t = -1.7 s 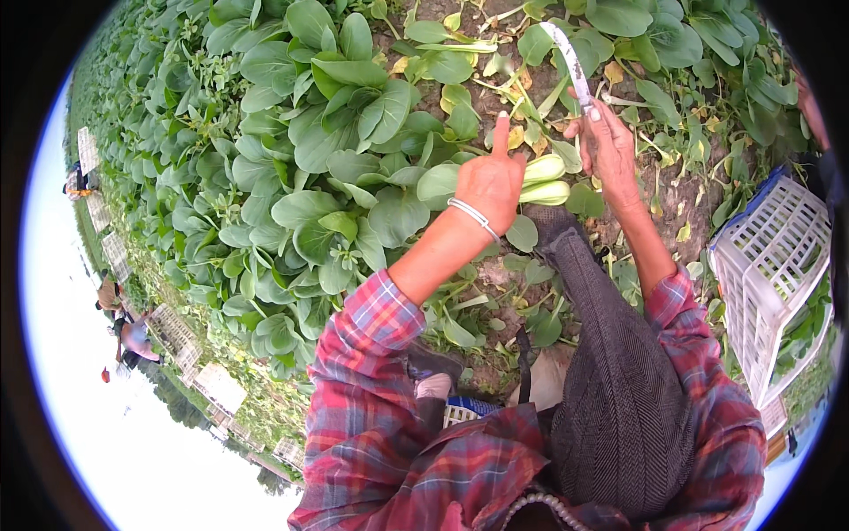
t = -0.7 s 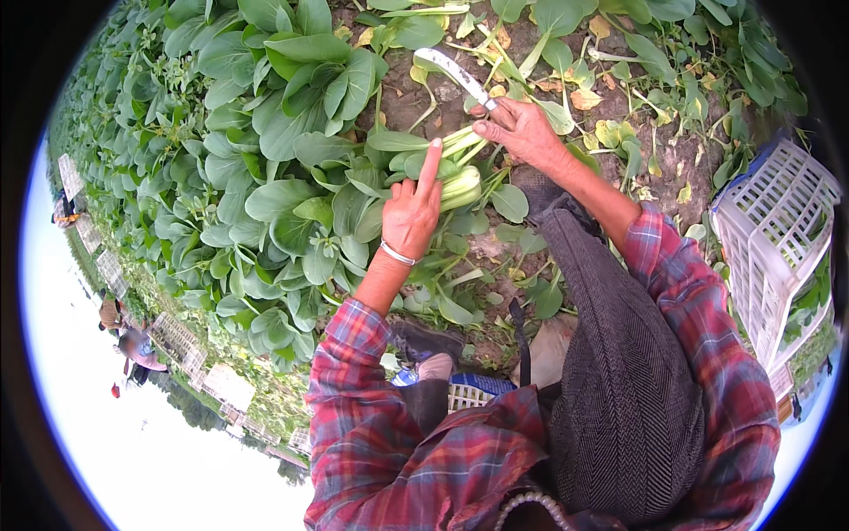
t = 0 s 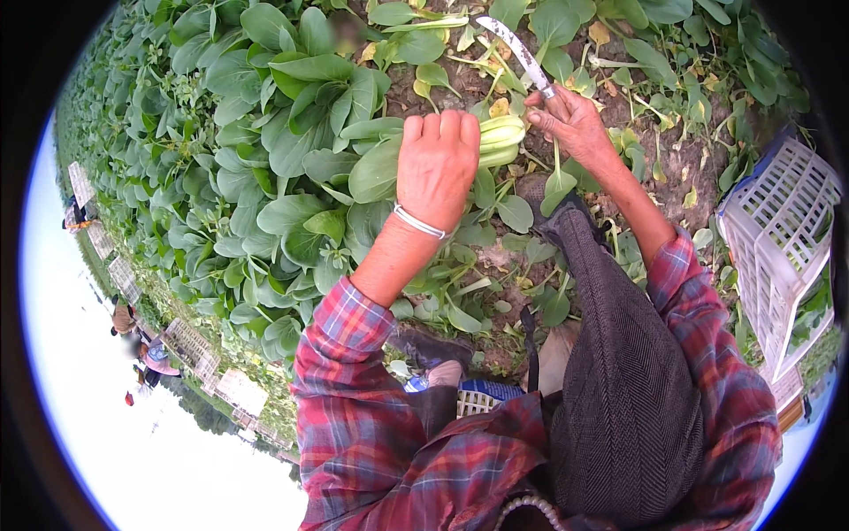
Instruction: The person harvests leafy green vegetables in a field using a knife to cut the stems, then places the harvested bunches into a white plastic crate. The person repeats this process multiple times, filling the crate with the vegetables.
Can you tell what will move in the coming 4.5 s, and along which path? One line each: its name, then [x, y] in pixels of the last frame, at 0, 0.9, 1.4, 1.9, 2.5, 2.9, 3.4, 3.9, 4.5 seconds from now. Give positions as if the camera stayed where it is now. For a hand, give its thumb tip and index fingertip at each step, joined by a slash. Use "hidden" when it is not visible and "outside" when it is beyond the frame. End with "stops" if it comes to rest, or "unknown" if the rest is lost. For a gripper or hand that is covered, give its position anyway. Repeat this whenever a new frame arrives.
curved harvesting knife: [529, 62] [405, 84] [402, 96] [399, 107] [366, 76] [378, 91] [354, 70] [346, 75] [357, 87]
large bunch of bok choy: [451, 146] [326, 139] [390, 91] [337, 137] [317, 121] [323, 135] [295, 105] [297, 109] [297, 113]
left hand: [455, 147]/[460, 127] [319, 153]/[340, 115] [383, 94]/[390, 79] [339, 138]/[341, 126] [323, 112]/[327, 97] [324, 130]/[322, 112] [294, 93]/[300, 83] [299, 98]/[304, 74] [299, 115]/[301, 99]
right hand: [529, 113]/[529, 106] [434, 109]/[414, 80] [403, 110]/[396, 106] [426, 126]/[404, 98] [398, 92]/[371, 69] [402, 112]/[384, 86] [374, 91]/[364, 69] [361, 90]/[352, 71] [379, 101]/[365, 86]

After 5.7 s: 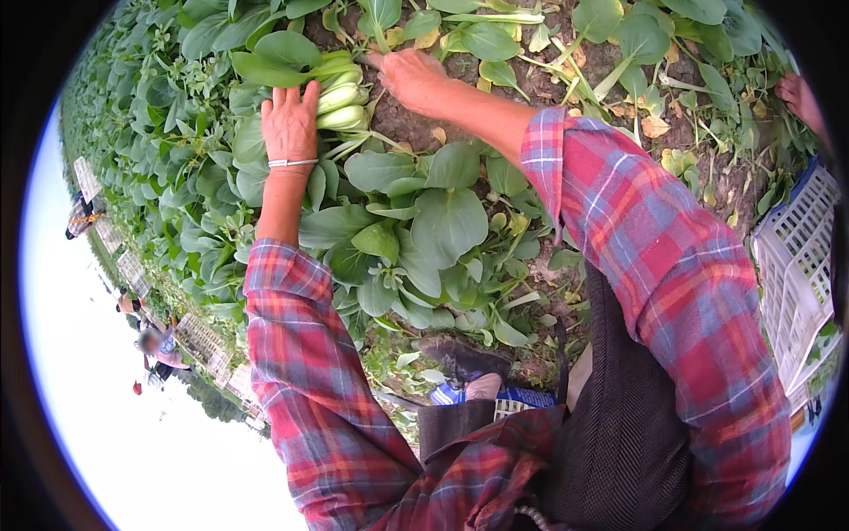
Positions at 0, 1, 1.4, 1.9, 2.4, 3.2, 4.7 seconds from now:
large bunch of bok choy: [312, 104] [249, 184] [442, 457] [514, 486] [521, 429] [527, 376] [548, 442]
left hand: [302, 109]/[312, 87] [288, 201]/[236, 202] [473, 434]/[431, 479] [529, 449]/[490, 447] [509, 384]/[476, 350] [496, 399]/[502, 368] [526, 397]/[539, 372]
right hand: [382, 78]/[368, 56] [482, 122]/[467, 62] [563, 526]/[567, 473] outside [533, 501]/[506, 511] outside outside/[502, 529]

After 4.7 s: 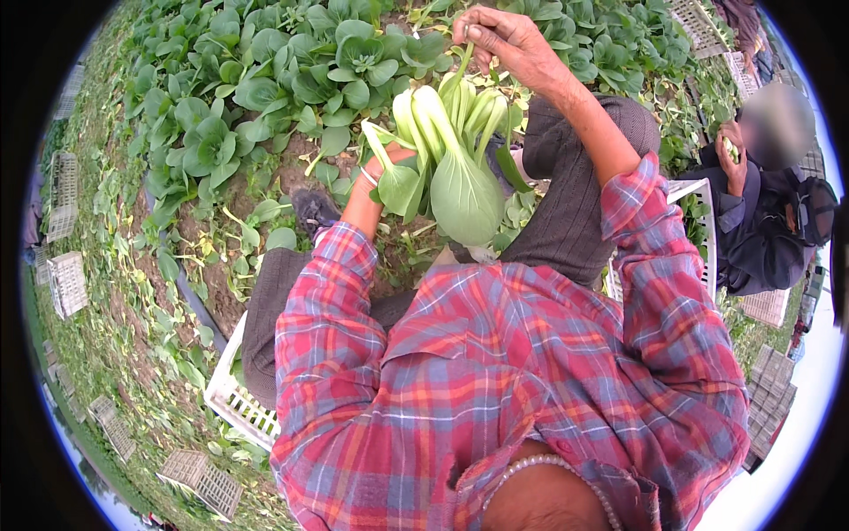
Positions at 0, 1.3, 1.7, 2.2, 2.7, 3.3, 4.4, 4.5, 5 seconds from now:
large bunch of bok choy: [444, 139] [388, 89] [358, 87] [424, 116] [410, 127] [412, 109] [393, 116] [396, 110] [401, 92]
left hand: [415, 154]/[431, 141] [370, 114]/[368, 95] [353, 113]/[344, 92] [418, 135]/[406, 104] [401, 146]/[397, 123] [390, 135]/[389, 113] [370, 138]/[370, 114] [378, 135]/[378, 111] [396, 109]/[366, 85]
right hand: [468, 32]/[459, 39] [466, 91]/[464, 61] [499, 60]/[508, 41] [434, 95]/[439, 73] [500, 63]/[489, 43] [450, 89]/[461, 60] [437, 107]/[429, 83] [428, 98]/[427, 74] [400, 101]/[442, 43]

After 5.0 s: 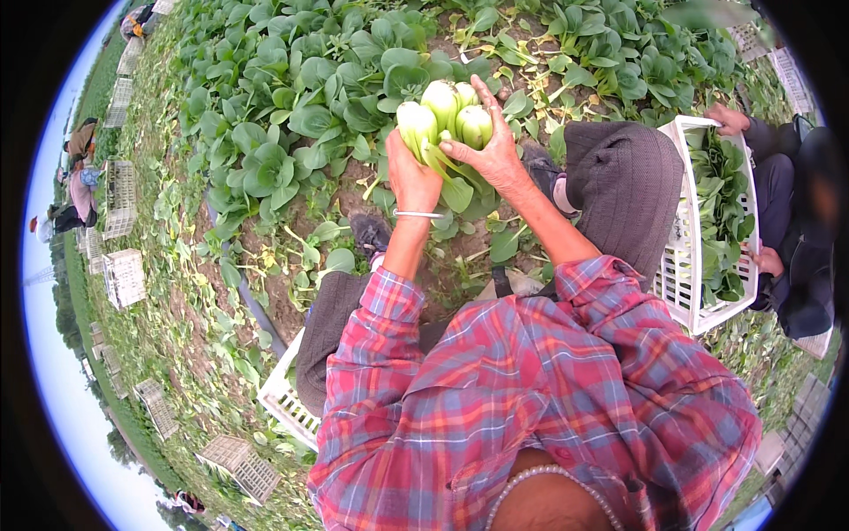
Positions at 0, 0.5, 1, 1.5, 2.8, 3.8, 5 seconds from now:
large bunch of bok choy: [444, 133] [440, 137] [428, 134] [428, 147] [444, 132] [400, 140] [369, 478]
left hand: [442, 146]/[411, 124] [434, 159]/[426, 136] [418, 168]/[408, 136] [429, 167]/[419, 130] [446, 168]/[428, 125] [418, 151]/[395, 132] [350, 489]/[345, 484]
right hand: [441, 147]/[480, 80] [443, 145]/[475, 93] [438, 148]/[473, 88] [452, 156]/[466, 92] [449, 149]/[488, 91] [540, 80]/[493, 62] [463, 112]/[452, 111]

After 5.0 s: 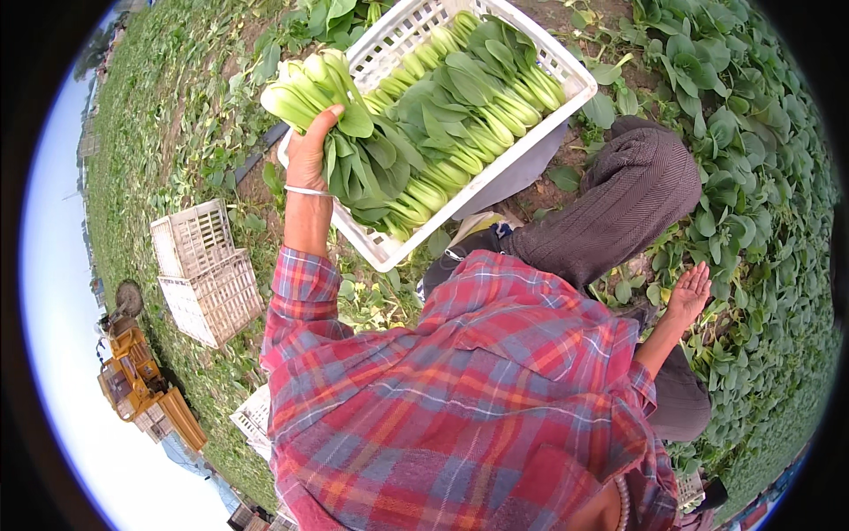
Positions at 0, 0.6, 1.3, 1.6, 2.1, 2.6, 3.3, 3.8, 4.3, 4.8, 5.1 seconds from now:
large bunch of bok choy: [338, 126] [453, 41] [459, 45] [464, 44] [449, 47] [468, 42] [456, 36] [456, 36] hidden hidden hidden
left hand: [334, 105]/[330, 91] [446, 22]/[433, 36] [450, 19]/[427, 49] [470, 28]/[433, 51] [423, 59]/[399, 62] [487, 43]/[469, 14] [414, 36]/[404, 31] [429, 28]/[422, 11] [468, 66]/[465, 37] [656, 114]/[672, 115] [680, 288]/[683, 300]
right hand: [709, 283]/[707, 268] [701, 303]/[698, 290] [695, 292]/[689, 279] [693, 289]/[688, 276] [692, 284]/[687, 272] [686, 284]/[679, 270] [706, 290]/[703, 277] [697, 288]/[694, 275] [762, 345]/[762, 327] [691, 294]/[695, 298] [693, 290]/[701, 295]

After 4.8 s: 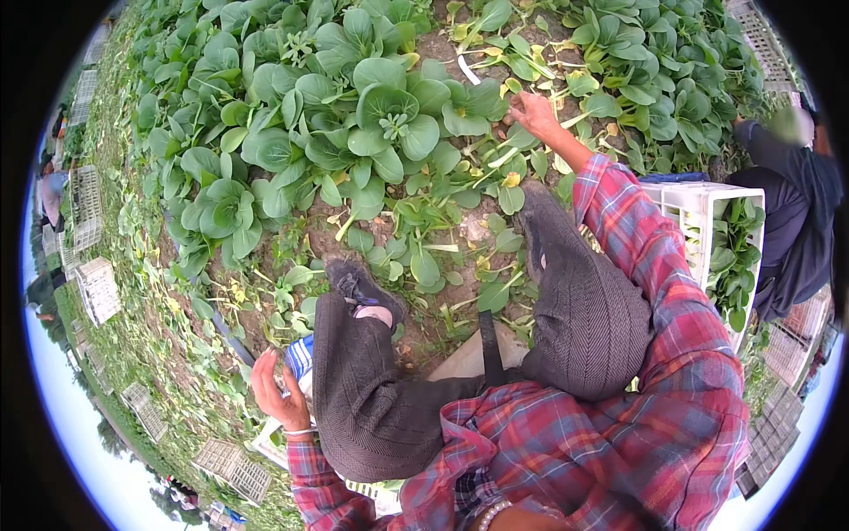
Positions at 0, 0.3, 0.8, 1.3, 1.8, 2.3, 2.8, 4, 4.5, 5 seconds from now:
curved harvesting knife: [480, 82] [483, 83] [484, 123] [471, 132] [510, 144] [471, 122] [463, 134] [463, 133] [433, 125] [430, 153]
small bunch of bok choy: [458, 109] [458, 109] [458, 109] [458, 109] [458, 109] [425, 107] [425, 113] [384, 126] [371, 144] [347, 133]
left hand: [284, 366]/[275, 353] [486, 200]/[504, 185] [430, 135]/[434, 114] [437, 130]/[435, 115] [461, 196]/[461, 185] [428, 118]/[428, 117] [426, 125]/[427, 123] [384, 132]/[389, 117] [373, 148]/[377, 139] [349, 144]/[357, 131]
right hand: [508, 113]/[514, 101] [503, 108]/[508, 88] [501, 146]/[498, 137] [481, 150]/[475, 133] [524, 175]/[522, 153] [485, 145]/[479, 123] [475, 157]/[468, 137] [482, 150]/[481, 142] [447, 138]/[435, 119] [449, 164]/[433, 144]

